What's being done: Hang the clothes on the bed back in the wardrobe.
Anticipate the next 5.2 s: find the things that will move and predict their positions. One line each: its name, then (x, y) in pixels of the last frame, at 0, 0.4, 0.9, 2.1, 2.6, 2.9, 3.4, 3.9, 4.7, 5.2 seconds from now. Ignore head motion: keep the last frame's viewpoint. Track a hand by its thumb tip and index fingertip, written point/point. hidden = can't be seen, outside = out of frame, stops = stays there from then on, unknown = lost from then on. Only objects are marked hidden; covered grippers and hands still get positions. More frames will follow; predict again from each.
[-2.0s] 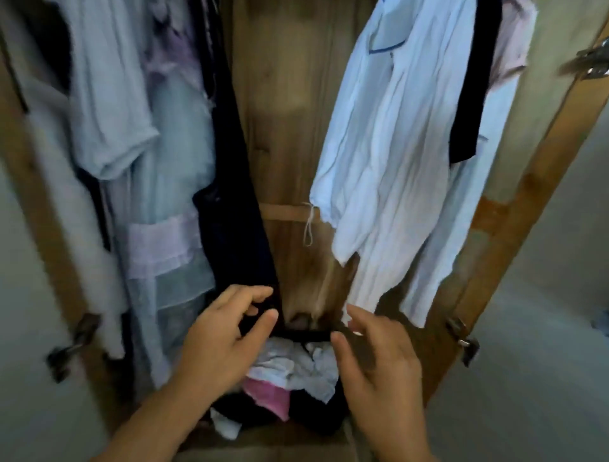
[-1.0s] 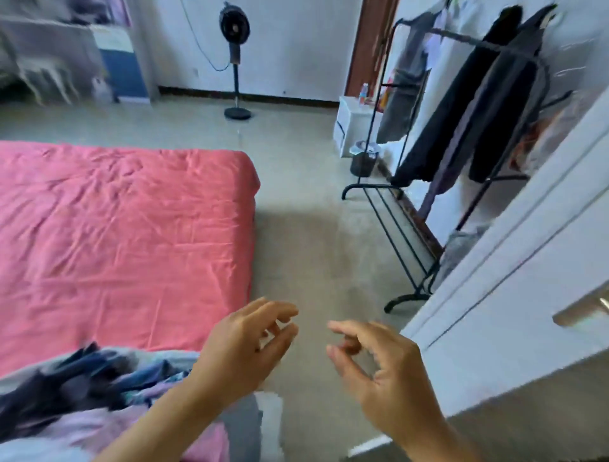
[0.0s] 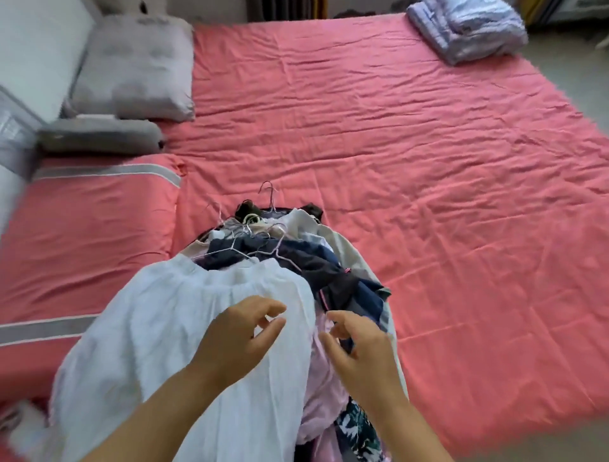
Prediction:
white skirt on wire hanger: (190, 357) (190, 357) (208, 336) hidden hidden hidden hidden hidden hidden hidden
left hand: (286, 320)/(289, 313) (244, 306)/(249, 302) (215, 299)/(219, 293) outside unknown
right hand: (320, 334)/(321, 315) (284, 285)/(287, 275) (276, 268)/(277, 264) unknown

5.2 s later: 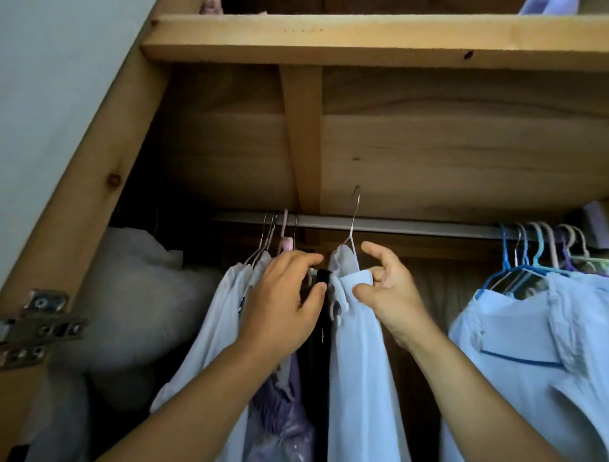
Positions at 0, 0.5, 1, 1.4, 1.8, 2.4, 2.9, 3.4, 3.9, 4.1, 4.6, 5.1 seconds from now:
white skirt on wire hanger: (364, 371) (332, 352) (326, 365) (335, 382) hidden hidden hidden hidden hidden hidden hidden hidden
left hand: (322, 279)/(323, 255) (328, 275)/(330, 276) (312, 280)/(322, 265) (306, 274)/(307, 251) (288, 333)/(279, 289) unknown
right hand: (355, 291)/(356, 246) (319, 281)/(323, 254) (312, 278)/(308, 268) (310, 267)/(314, 254) (301, 330)/(318, 288) unknown

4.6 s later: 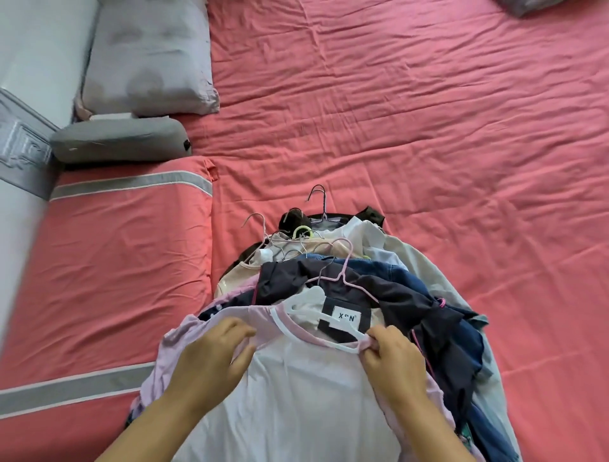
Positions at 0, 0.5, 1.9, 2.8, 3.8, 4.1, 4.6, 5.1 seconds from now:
white T-shirt with pink sleeves on hanger: (295, 400) outside hidden hidden hidden hidden hidden hidden
left hand: (253, 346)/(256, 342) outside/(289, 429) unknown
right hand: (368, 341)/(373, 354) outside unknown

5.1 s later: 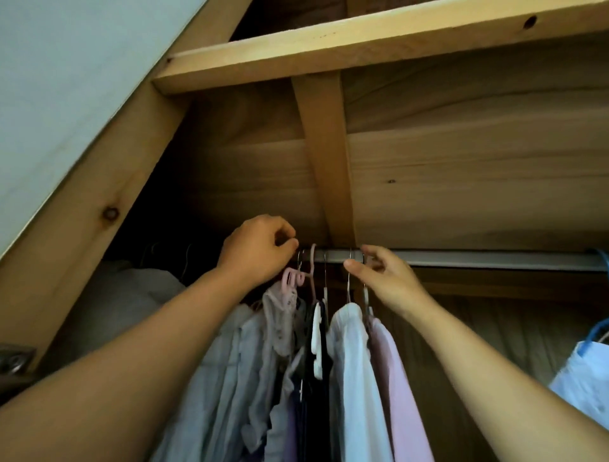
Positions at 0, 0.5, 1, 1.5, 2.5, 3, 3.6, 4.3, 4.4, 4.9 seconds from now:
white T-shirt with pink sleeves on hanger: (400, 395) (386, 366) (386, 366) (365, 349) (347, 352) (335, 352) (337, 409) (337, 409) (337, 409) hidden
left hand: (296, 239)/(295, 235) (302, 262)/(304, 240) (294, 256)/(298, 241) (310, 258)/(315, 238) (323, 264)/(326, 244) (311, 265)/(313, 242) (309, 237)/(309, 227) unknown
right hand: (344, 259)/(356, 245) (338, 276)/(332, 246) (337, 271)/(331, 242) (345, 268)/(338, 244) (340, 277)/(338, 249) (327, 277)/(324, 248) (351, 314)/(349, 289) outside unknown

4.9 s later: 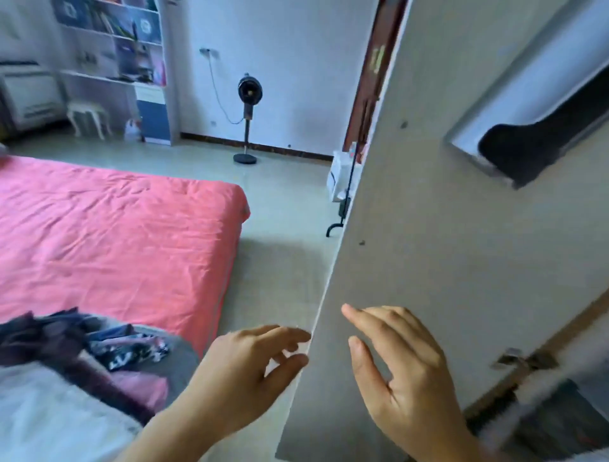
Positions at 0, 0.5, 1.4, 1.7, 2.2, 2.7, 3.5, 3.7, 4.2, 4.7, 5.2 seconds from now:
navy and grey jacket on pink hanger: (62, 400) (62, 400) (62, 400) outside outside outside (82, 328) (119, 329) (256, 358) (463, 454) outside
left hand: (308, 354)/(313, 331) outside outside outside outside outside outside outside (211, 216)/(194, 224) (474, 292)/(473, 284) outside
right hand: (358, 332)/(347, 306) (42, 406)/(36, 391) outside outside outside outside (163, 228)/(157, 231) (237, 262)/(221, 211) (361, 300)/(354, 295) outside unknown

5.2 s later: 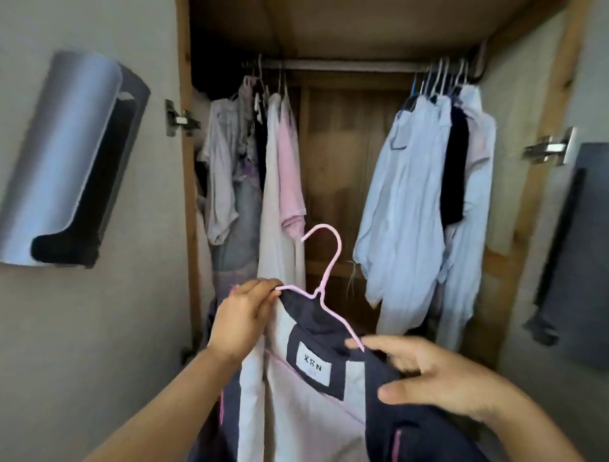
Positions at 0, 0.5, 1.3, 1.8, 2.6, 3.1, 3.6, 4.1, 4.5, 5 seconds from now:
navy and grey jacket on pink hanger: (319, 410) (378, 364) (380, 219) (402, 169) (417, 162) (398, 192) (398, 192) hidden hidden hidden
left hand: (276, 289)/(280, 288) (329, 259)/(329, 243) (348, 171)/(350, 168) (366, 131)/(368, 127) (377, 134)/(379, 132) (375, 137)/(376, 130) (304, 237)/(301, 230) (125, 436)/(112, 426) unknown
right hand: (374, 397)/(345, 344) (387, 309)/(372, 287) (385, 177)/(384, 174) (399, 106)/(400, 104) (397, 112)/(400, 104) (393, 123)/(399, 99) (315, 228)/(313, 224) (154, 386)/(146, 386) unknown

